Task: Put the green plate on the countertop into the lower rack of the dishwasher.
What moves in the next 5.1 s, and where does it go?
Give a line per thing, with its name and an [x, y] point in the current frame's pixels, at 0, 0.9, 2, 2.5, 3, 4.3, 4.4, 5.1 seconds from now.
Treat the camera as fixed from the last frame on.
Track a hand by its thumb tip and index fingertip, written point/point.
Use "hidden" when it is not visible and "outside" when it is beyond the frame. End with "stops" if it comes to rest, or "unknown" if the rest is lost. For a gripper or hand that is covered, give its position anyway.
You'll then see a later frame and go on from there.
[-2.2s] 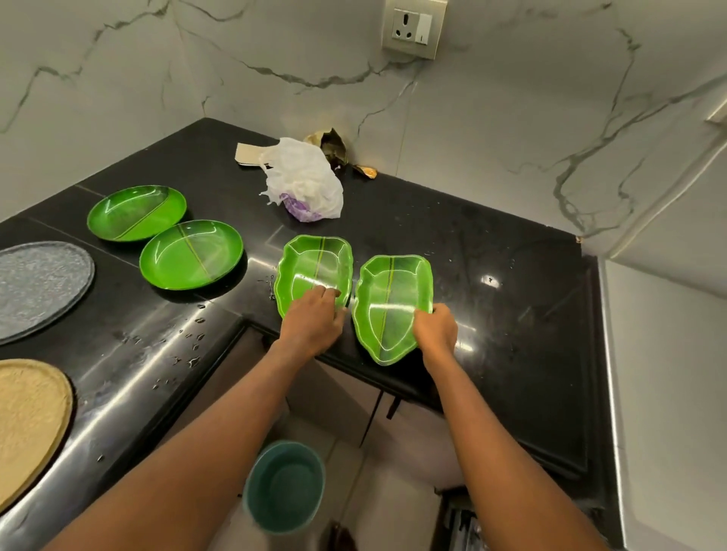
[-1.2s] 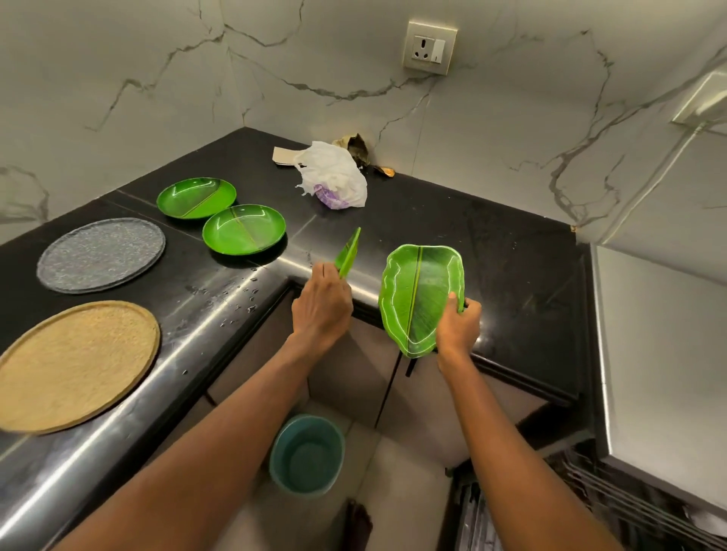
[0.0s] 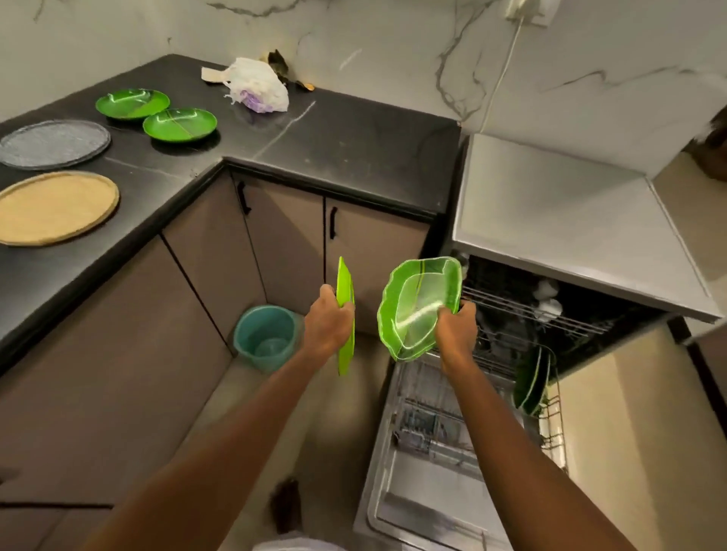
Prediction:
green leaf-shaped plate: [345, 316] [567, 376] [508, 366] [505, 366] [502, 368] [508, 361] [515, 359] [521, 356]
green leaf-shaped plate: [418, 307] [606, 385] [541, 368] [537, 363] [531, 361] [520, 361] stops
left hand: [348, 303]/[338, 305] [512, 364]/[508, 370] [491, 377]/[490, 380] [488, 378]/[489, 379] [488, 379]/[484, 380] [484, 378]/[471, 375] [476, 378]/[465, 376] [468, 383]/[458, 385]
right hand: [445, 312]/[451, 307] [578, 386]/[582, 392] [547, 382]/[549, 384] [541, 367]/[542, 367] [534, 361]/[538, 364] [506, 357]/[506, 363] [517, 355]/[518, 361] [528, 345]/[532, 348]

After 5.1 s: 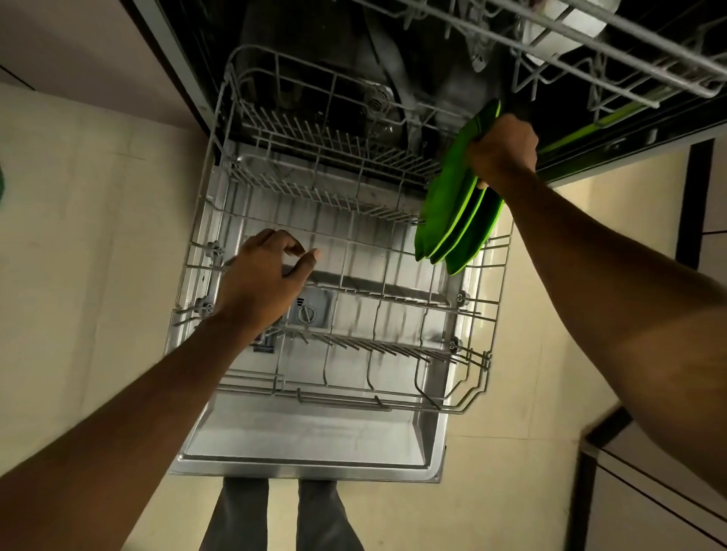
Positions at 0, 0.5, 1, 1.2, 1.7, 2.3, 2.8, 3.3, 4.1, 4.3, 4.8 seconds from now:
green leaf-shaped plate: [452, 187] [434, 186] [438, 170] stops
left hand: [316, 253]/[300, 253] [316, 257]/[301, 260] [313, 266]/[299, 268] [311, 265]/[297, 267] [316, 242]/[299, 234] unknown
right hand: [479, 137]/[487, 141] [469, 159]/[486, 131] [448, 175]/[471, 139] [442, 170]/[463, 144] [429, 200]/[430, 180] unknown

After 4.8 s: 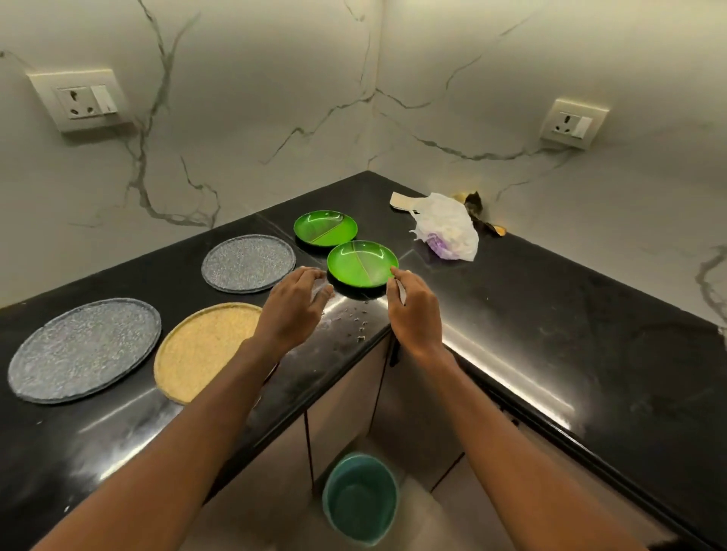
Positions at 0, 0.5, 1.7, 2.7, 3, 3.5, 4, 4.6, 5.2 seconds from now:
round green plate: [362, 264] [362, 264] [372, 277] [457, 365] [474, 422] outside outside outside outside
round green plate: [325, 228] [325, 228] [331, 235] [391, 319] [393, 377] [398, 532] outside outside outside
left hand: [328, 288]/[323, 276] [329, 237]/[325, 235] [315, 242]/[314, 240] [360, 311]/[357, 309] [364, 360]/[357, 361] [368, 507]/[359, 502] outside outside outside
right hand: [392, 281]/[393, 270] [385, 246]/[385, 240] [396, 278]/[399, 271] [508, 355]/[501, 352] [532, 416]/[524, 412] outside outside outside outside

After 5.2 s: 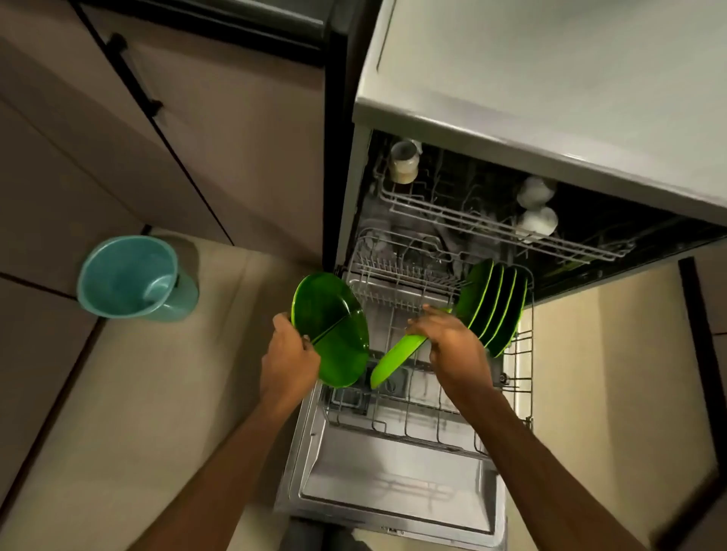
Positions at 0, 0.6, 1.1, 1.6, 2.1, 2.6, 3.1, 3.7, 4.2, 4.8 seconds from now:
round green plate: [401, 352] [402, 279] [390, 269] [391, 278] stops
round green plate: [331, 329] [339, 304] [330, 305] [326, 311] [345, 283] [368, 261] [372, 259] [373, 261] [376, 267] [380, 274]
left hand: [304, 337]/[301, 326] [321, 308]/[317, 292] [313, 309]/[308, 295] [310, 315]/[304, 302] [336, 290]/[330, 275] [368, 280]/[360, 257] [375, 276]/[366, 247] [375, 276]/[370, 241] [383, 278]/[376, 253] [387, 269]/[377, 274]
right hand: [443, 351]/[410, 331] [421, 276]/[410, 271] [404, 260]/[395, 261] [411, 280]/[395, 277] [426, 302]/[410, 287] [429, 334]/[420, 323] [436, 345]/[428, 334] [442, 350]/[434, 342] stops

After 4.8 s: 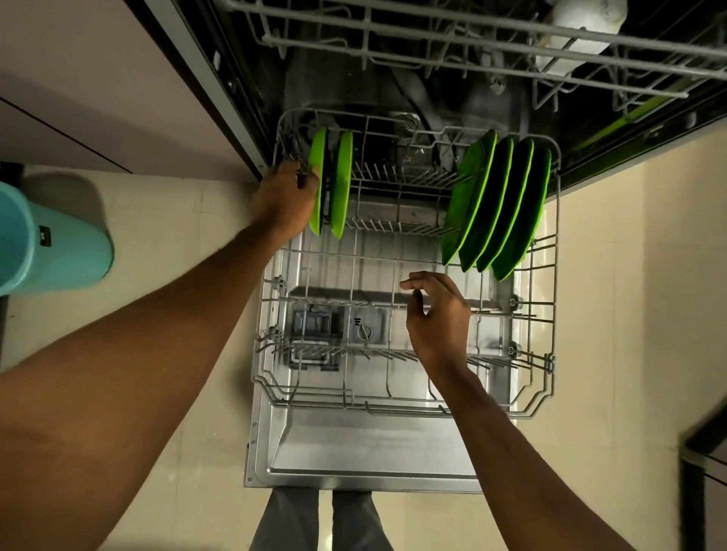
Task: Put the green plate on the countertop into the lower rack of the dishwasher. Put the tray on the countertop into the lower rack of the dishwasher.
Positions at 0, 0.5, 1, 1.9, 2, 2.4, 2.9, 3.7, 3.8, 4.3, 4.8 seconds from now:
left hand: [315, 169]/[306, 181] [313, 237]/[294, 199] [101, 411]/[13, 254] unknown
right hand: [420, 295]/[407, 286] [402, 279]/[391, 255] [288, 345]/[289, 253] unknown

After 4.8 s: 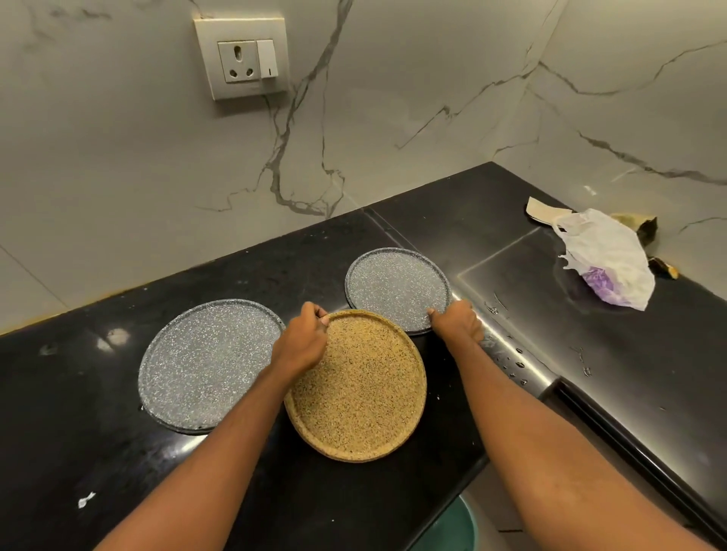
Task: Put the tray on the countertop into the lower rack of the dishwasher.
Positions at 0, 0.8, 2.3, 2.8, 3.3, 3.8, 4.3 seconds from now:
tan speckled round tray: [356, 385] [358, 353] outside outside outside outside outside
gray speckled round tray: [398, 290] [431, 296] outside outside outside outside outside
left hand: [327, 313]/[325, 317] [290, 312]/[293, 313] outside outside outside outside outside
right hand: [425, 310]/[448, 318] [474, 304]/[472, 308] outside outside outside outside outside

